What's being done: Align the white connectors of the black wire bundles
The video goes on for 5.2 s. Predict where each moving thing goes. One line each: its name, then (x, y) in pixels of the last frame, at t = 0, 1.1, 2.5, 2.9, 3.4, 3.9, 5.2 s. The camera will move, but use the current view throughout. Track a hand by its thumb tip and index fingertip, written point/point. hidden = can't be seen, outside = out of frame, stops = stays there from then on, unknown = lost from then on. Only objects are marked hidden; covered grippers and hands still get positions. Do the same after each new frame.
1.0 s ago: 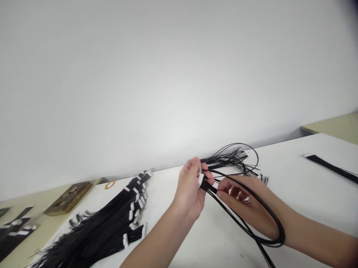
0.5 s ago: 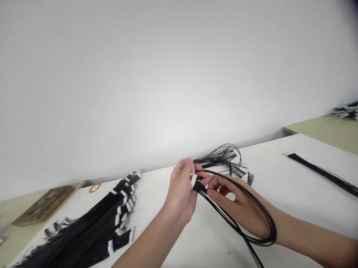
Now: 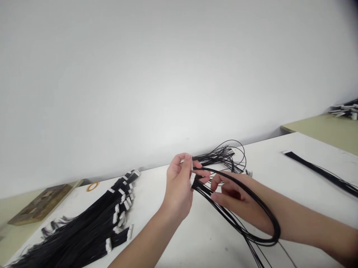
looped black wire bundle with white connectors: (232, 208) (223, 195) (223, 196) (225, 198) (224, 199) (222, 196) (228, 204)
left hand: (192, 154)/(193, 160) (186, 151)/(187, 158) (194, 151)/(195, 158) (193, 151)/(198, 160) (193, 151)/(198, 159) (193, 152)/(195, 156) (207, 158)/(212, 170)
right hand: (215, 192)/(217, 196) (286, 108)/(274, 115) (242, 169)/(251, 182) (240, 174)/(245, 186) (240, 175)/(239, 185) (239, 165)/(241, 171) (233, 167)/(228, 170)

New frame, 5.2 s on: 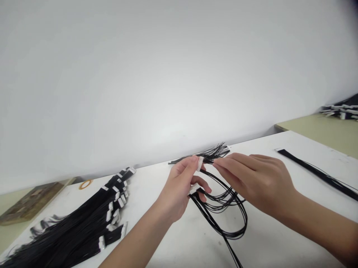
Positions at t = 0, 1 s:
looped black wire bundle with white connectors: (219, 203) (225, 208)

